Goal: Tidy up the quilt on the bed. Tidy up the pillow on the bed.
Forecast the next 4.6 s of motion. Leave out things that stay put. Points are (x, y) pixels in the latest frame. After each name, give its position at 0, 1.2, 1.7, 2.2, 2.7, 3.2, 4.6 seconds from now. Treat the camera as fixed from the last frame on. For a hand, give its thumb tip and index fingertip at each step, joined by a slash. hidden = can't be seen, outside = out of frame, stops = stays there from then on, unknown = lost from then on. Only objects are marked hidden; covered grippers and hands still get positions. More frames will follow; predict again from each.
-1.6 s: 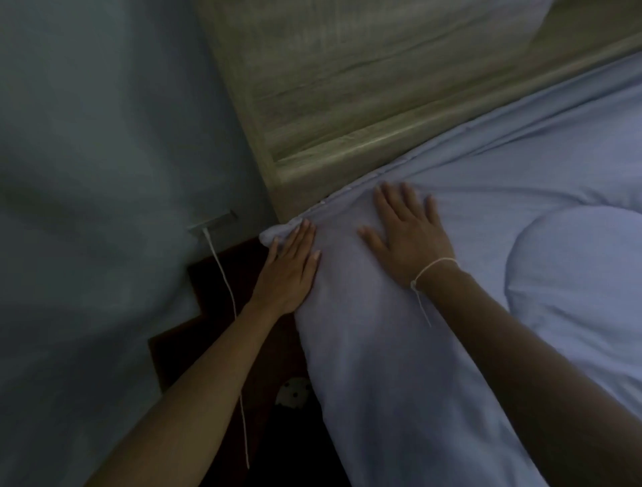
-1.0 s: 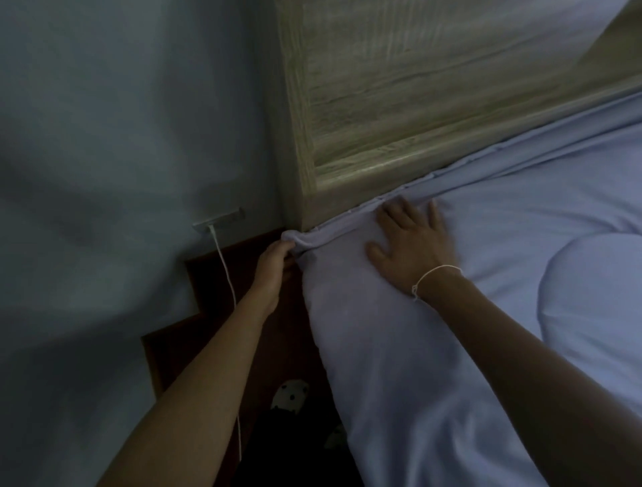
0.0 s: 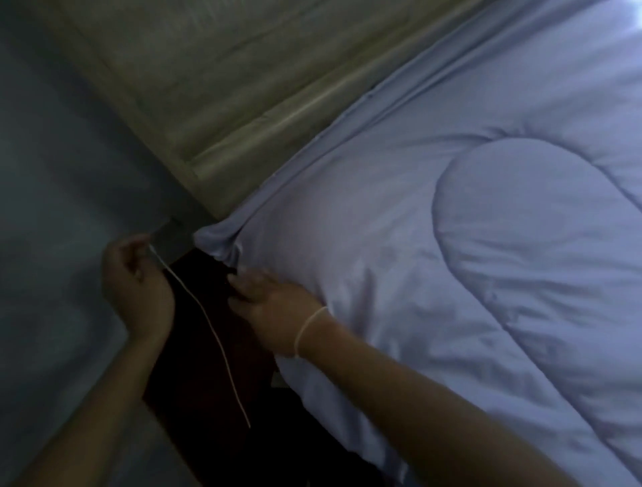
lavender quilt: (481, 221) (539, 300) (578, 330) (628, 293) stops
left hand: (143, 249)/(150, 238) (310, 235)/(287, 204) (351, 320)/(355, 271) (232, 360)/(274, 337) (616, 379)/(627, 314) outside outside
right hand: (251, 317)/(244, 313) (386, 410)/(367, 374) (405, 430)/(411, 390) outside/(499, 448) outside outside outside

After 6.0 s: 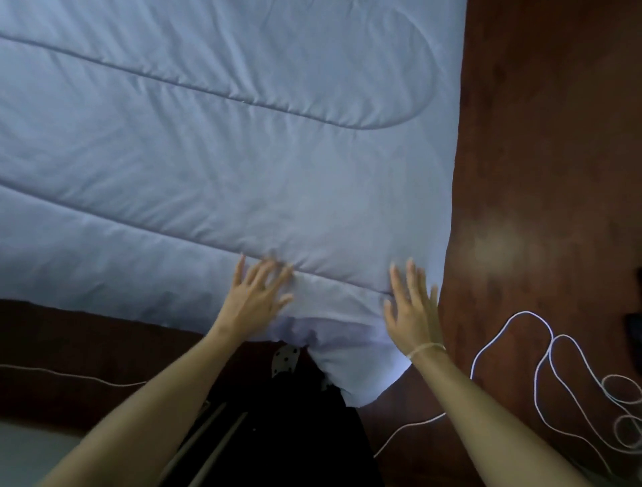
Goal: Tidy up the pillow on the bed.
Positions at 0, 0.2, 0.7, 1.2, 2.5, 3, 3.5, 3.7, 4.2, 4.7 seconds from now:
lavender quilt: (231, 161) (259, 173) (293, 211) (266, 157) (306, 122) (286, 87) (153, 83) stops
left hand: (290, 289)/(286, 267) (292, 242)/(278, 210) (291, 240)/(278, 208) (304, 274)/(289, 244) (293, 171)/(270, 156) (354, 196)/(320, 185) (387, 110)/(367, 104) outside outside outside
right hand: (392, 303)/(394, 270) (336, 296)/(339, 262) (414, 365)/(384, 345) (363, 243)/(365, 216) (432, 149)/(447, 132) (411, 159)/(414, 135) (478, 48)/(470, 32) outside outside outside

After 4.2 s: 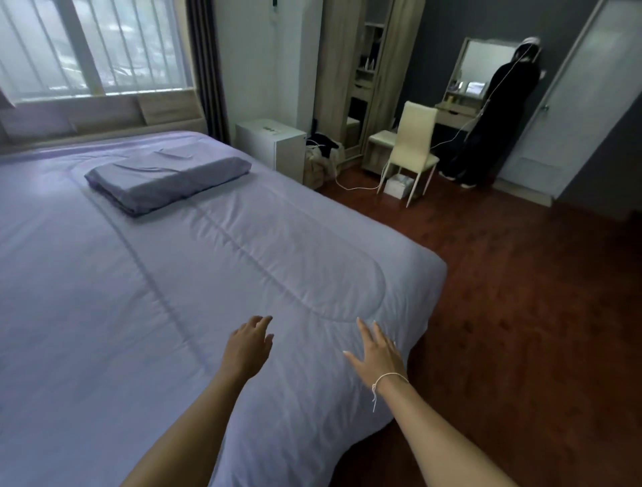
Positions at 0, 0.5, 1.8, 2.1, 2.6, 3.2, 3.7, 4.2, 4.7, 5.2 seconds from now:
lavender quilt: (171, 281) (171, 281) (342, 217) (346, 227) (356, 241) (351, 238) (337, 244) (324, 252) (317, 255) (179, 289)
left hand: (271, 333)/(269, 316) (351, 276)/(345, 264) (394, 238)/(377, 238) (393, 244)/(378, 240) (391, 247)/(377, 242) (390, 245)/(376, 242) (362, 293)/(350, 299) (340, 265)/(325, 263) (333, 286)/(317, 290) (366, 266)/(352, 268)
right hand: (345, 348)/(360, 316) (406, 282)/(416, 260) (429, 248)/(415, 241) (426, 263)/(424, 267) (437, 269)/(432, 276) (404, 244)/(396, 244) (381, 240)/(371, 235) (362, 258)/(349, 255) (366, 233)/(359, 226) (386, 223)/(379, 217)

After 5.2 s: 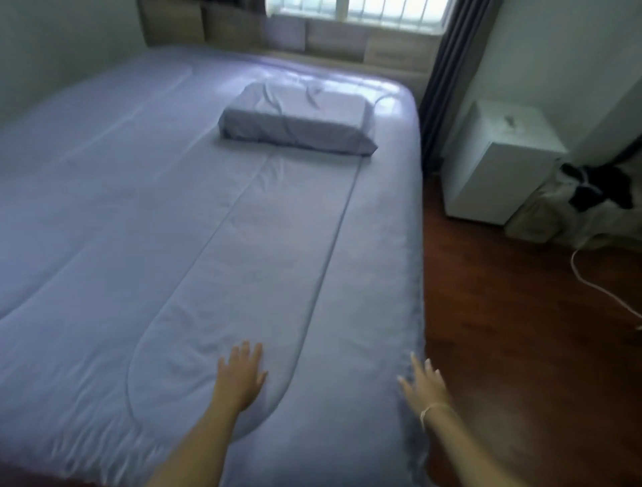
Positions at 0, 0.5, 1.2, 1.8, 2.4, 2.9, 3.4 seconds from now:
left hand: (261, 380)/(252, 360) (449, 296)/(429, 270) (472, 176)/(460, 165) (457, 100)/(443, 102) (411, 88)/(402, 85) (397, 72)/(389, 71) (394, 76)/(385, 78)
right hand: (399, 375)/(415, 353) (498, 303)/(501, 270) (510, 192)/(505, 180) (497, 110)/(496, 102) (448, 81)/(445, 76) (420, 71)/(415, 68) (405, 86)/(400, 81)

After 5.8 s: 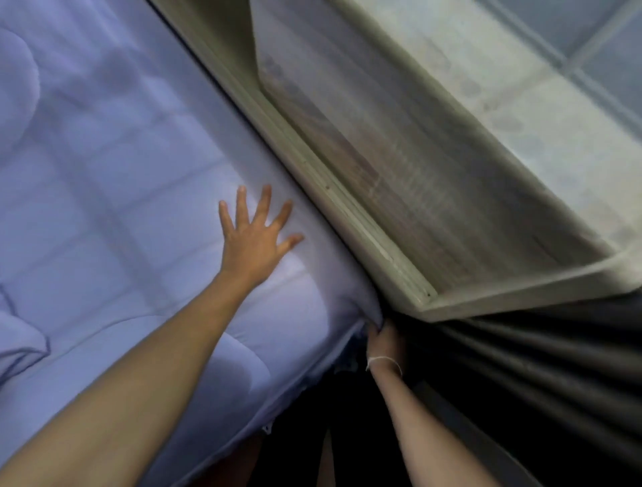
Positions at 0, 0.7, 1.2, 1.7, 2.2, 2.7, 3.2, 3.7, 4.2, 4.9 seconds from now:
lavender quilt: (150, 221) (141, 212) (133, 206) (126, 200) (148, 251) (156, 273) (153, 269) (128, 398) (123, 415) (136, 403)
left hand: (300, 237)/(288, 207) (292, 254)/(291, 241) unknown

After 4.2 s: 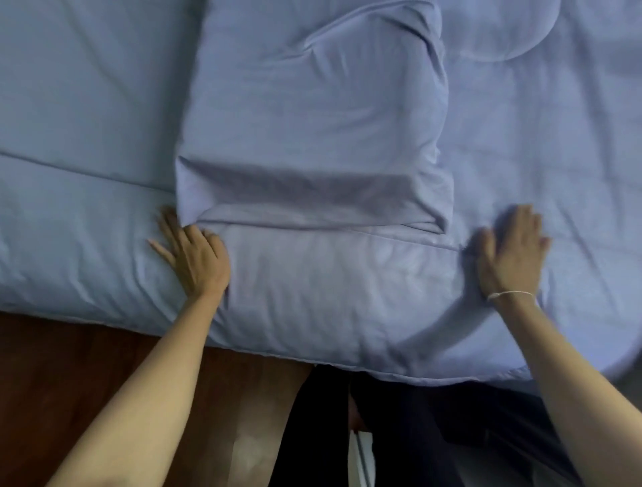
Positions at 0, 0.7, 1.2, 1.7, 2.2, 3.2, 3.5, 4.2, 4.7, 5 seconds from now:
lavender quilt: (331, 276) (330, 281) (342, 276) (190, 39) stops
lavender pillow: (316, 105) (316, 105) (316, 105) (316, 105) (321, 82) (324, 123) (321, 123) (331, 122) (318, 119) (321, 115)
left hand: (205, 237)/(194, 236) (221, 231)/(208, 224) (333, 251)/(328, 224) (233, 144)/(220, 121) (227, 126)/(203, 127) (166, 162)/(176, 159) (168, 236)/(188, 218) (134, 213)/(140, 190) (236, 135)/(234, 114) (286, 63)/(284, 47)
right hand: (488, 232)/(515, 213) (480, 239)/(500, 214) (437, 233)/(456, 210) (419, 158)/(449, 156) (382, 161)/(404, 181) (423, 170)/(429, 153) (420, 238)/(431, 209) (451, 251)/(473, 207) (328, 138)/(354, 114) (347, 62)/(366, 69)

